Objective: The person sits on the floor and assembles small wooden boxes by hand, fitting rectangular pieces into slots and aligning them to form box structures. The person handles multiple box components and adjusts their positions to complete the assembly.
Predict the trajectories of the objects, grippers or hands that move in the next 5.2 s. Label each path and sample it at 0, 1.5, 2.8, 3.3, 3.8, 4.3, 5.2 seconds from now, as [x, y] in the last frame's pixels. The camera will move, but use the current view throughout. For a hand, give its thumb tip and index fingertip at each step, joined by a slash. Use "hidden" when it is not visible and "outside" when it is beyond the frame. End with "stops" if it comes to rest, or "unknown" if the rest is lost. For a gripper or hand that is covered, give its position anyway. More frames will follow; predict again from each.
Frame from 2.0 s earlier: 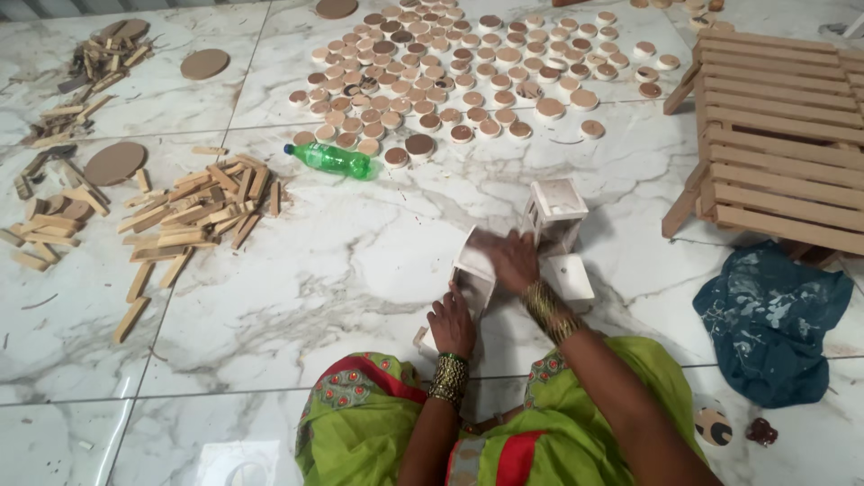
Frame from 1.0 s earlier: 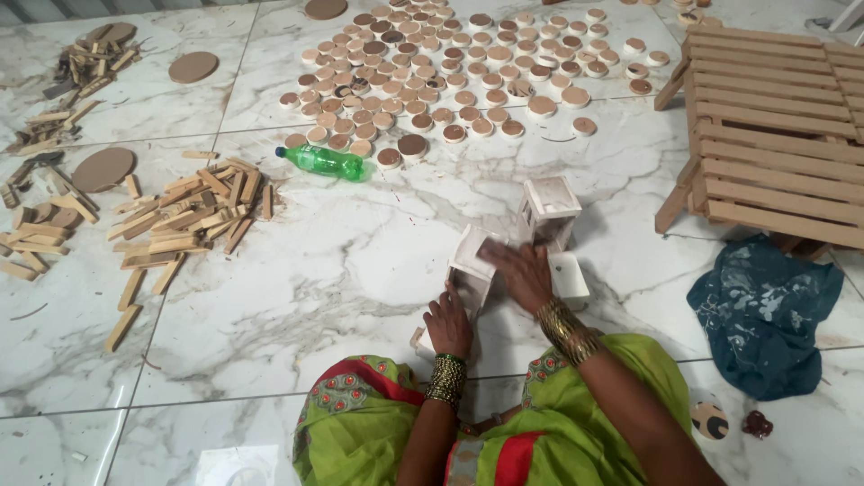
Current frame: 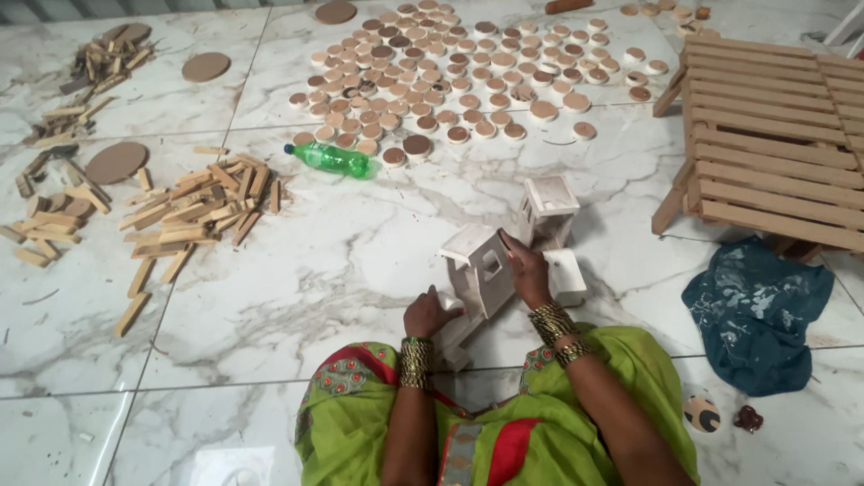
white wooden toy tractor body: [471, 286] [440, 280] [440, 290] [448, 301] [455, 298] [458, 292] [466, 291]
brown sandpaper piece: [506, 242] [457, 285] [462, 311] [473, 288] [479, 310] [493, 283] [514, 285]
left hand: [473, 313]/[435, 290] [431, 278]/[425, 285] [443, 270]/[436, 271] [447, 278]/[443, 274] [455, 271]/[453, 279] [464, 265]/[458, 272] [476, 265]/[467, 271]
right hand: [510, 254]/[501, 227] [473, 308]/[443, 279] [482, 315]/[443, 298] [492, 298]/[454, 274] [505, 307]/[470, 290] [502, 290]/[476, 261] [540, 295]/[499, 282]

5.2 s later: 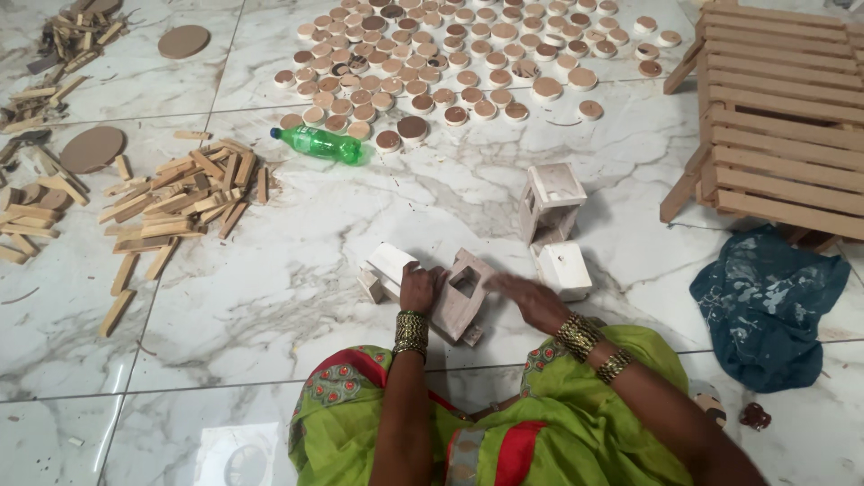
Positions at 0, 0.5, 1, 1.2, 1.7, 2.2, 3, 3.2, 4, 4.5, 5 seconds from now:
white wooden toy tractor body: [443, 289] [441, 288] [450, 286] [463, 287] [462, 290] [455, 290] [441, 296] [435, 293] [440, 282] [445, 289] [449, 237]
brown sandpaper piece: [493, 282] [472, 250] [488, 264] [496, 274] [491, 267] [467, 263] [494, 282] [488, 272] [457, 292] [498, 296] [474, 243]
left hand: [453, 262]/[445, 267] [456, 261]/[447, 268] [458, 257]/[449, 267] [466, 260]/[459, 269] [453, 269]/[454, 252] [449, 266]/[447, 247] [408, 243]/[410, 237] [374, 262]/[356, 244] [396, 267]/[370, 247] [466, 237]/[466, 252] [411, 205]/[427, 206]
right hand: [520, 293]/[478, 279] [483, 267]/[451, 242] [497, 266]/[497, 248] [492, 266]/[492, 261] [496, 263]/[486, 256] [472, 258]/[468, 245] [496, 277]/[501, 264] [491, 277]/[490, 260] [470, 300]/[453, 277] [491, 277]/[496, 282] [485, 263]/[484, 252]

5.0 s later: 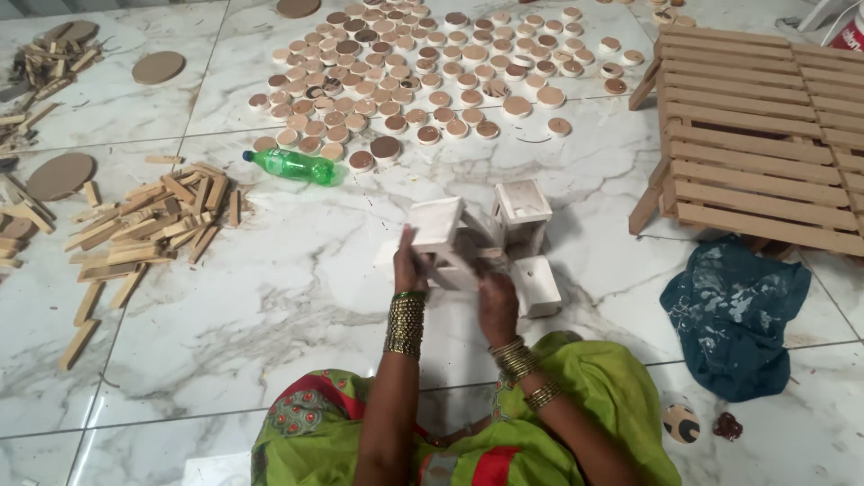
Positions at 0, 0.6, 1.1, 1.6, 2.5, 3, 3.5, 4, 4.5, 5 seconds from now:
white wooden toy tractor body: [443, 247] [404, 256] [400, 261] [373, 265] [374, 266] [415, 272] [427, 276] [430, 272] stops
brown sandpaper piece: [468, 252] [453, 266] [433, 265] [397, 302] [452, 262] [433, 237] [413, 260] [414, 233] stops
left hand: [404, 217]/[420, 218] [347, 248]/[365, 247] [343, 256]/[361, 256] [289, 259]/[324, 237] [353, 255]/[342, 232] [401, 263]/[384, 226] [408, 254]/[391, 228] [396, 248]/[393, 230] [408, 254]/[393, 232] [412, 255]/[397, 233]
right hand: [480, 271]/[479, 261] [459, 283]/[439, 252] [457, 285]/[432, 256] [413, 314]/[401, 287] [470, 277]/[451, 243] [447, 234]/[442, 221] [419, 258]/[416, 252] [433, 235]/[433, 232] stops

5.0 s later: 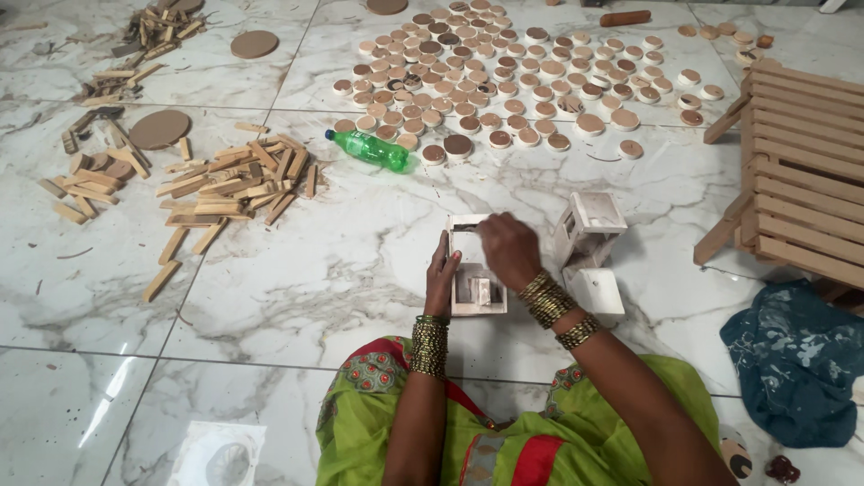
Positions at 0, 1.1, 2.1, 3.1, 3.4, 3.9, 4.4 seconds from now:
white wooden toy tractor body: [477, 270] [474, 274] [497, 280] [488, 277] [488, 280] [497, 284] [496, 282]
brown sandpaper piece: [468, 228] [513, 268] [514, 253] [538, 260] [537, 274] [533, 271] [531, 267]
left hand: [459, 250]/[446, 227] [458, 260]/[442, 230] [487, 276]/[468, 233] [476, 271]/[457, 232] [474, 275]/[457, 235] [481, 283]/[468, 240] [481, 280]/[468, 238]
right hand: [480, 232]/[478, 233] [509, 259]/[513, 246] [523, 277]/[519, 269] [555, 270]/[543, 247] [525, 270]/[520, 252] [539, 273]/[536, 245] [536, 266]/[534, 240]

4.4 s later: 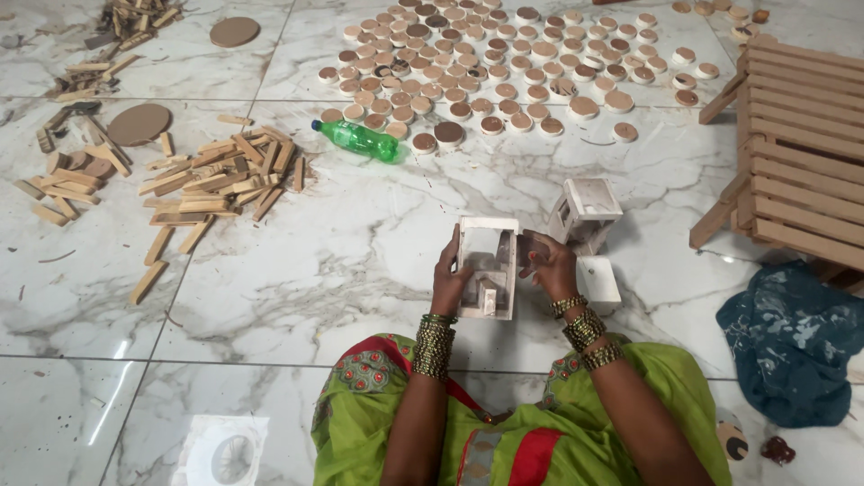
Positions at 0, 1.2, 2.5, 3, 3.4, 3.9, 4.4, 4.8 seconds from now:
white wooden toy tractor body: [486, 269] [496, 270] [515, 272] [500, 271] [494, 264] [474, 262] [464, 262] [463, 253]
brown sandpaper piece: [521, 252] [510, 257] [517, 260] [597, 270] [548, 285] [508, 317] [507, 302] [505, 308]
left hand: [471, 266]/[457, 224] [485, 268]/[464, 225] [506, 277]/[480, 231] [495, 284]/[465, 241] [485, 282]/[464, 235] [466, 281]/[442, 252] [486, 326]/[486, 291] [490, 294]/[490, 279]
right hand: [526, 251]/[523, 225] [530, 257]/[535, 252] [541, 254]/[532, 252] [619, 250]/[610, 243] [538, 279]/[541, 260] [496, 301]/[499, 287] [502, 287]/[511, 272] [497, 296]/[500, 282]

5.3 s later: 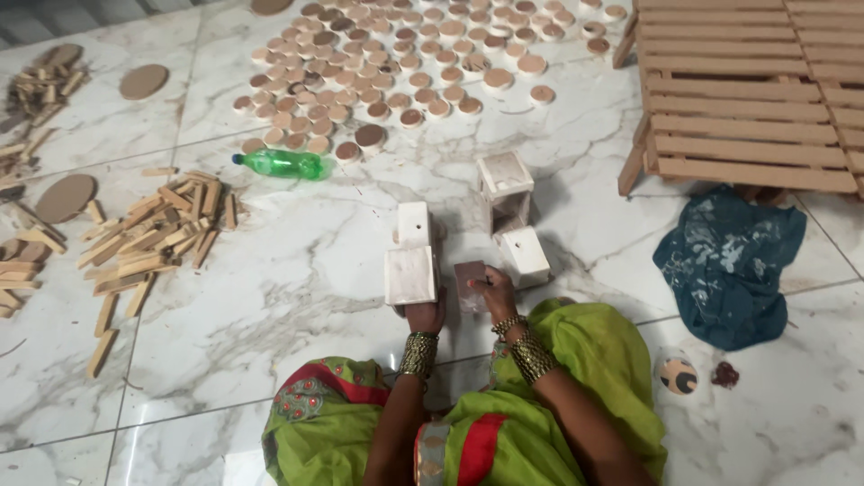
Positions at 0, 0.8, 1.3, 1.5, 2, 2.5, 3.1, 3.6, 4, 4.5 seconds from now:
white wooden toy tractor body: [412, 262] [424, 271] [430, 272] [432, 270] [428, 274] [428, 277] [426, 280] [434, 282] [435, 279] [442, 283]
brown sandpaper piece: [470, 285] [425, 316] [433, 321] [446, 275] [442, 281] [456, 263] [457, 274] [486, 242] [454, 263] [464, 254]
left hand: [451, 273]/[433, 255] [378, 264]/[421, 259] [383, 266]/[423, 261] [392, 262]/[428, 259] [375, 266]/[395, 255] [369, 271]/[406, 252] [375, 271]/[402, 266] [428, 275]/[436, 272] [418, 271]/[431, 273] [436, 278]/[442, 274]
right hand: [461, 273]/[462, 259] [445, 317]/[421, 294] [456, 303]/[426, 284] [456, 293]/[433, 271] [456, 295]/[425, 276] [458, 270]/[444, 256] [464, 285]/[451, 267] [496, 248]/[489, 227] [456, 256]/[444, 235] [464, 250]/[456, 245]

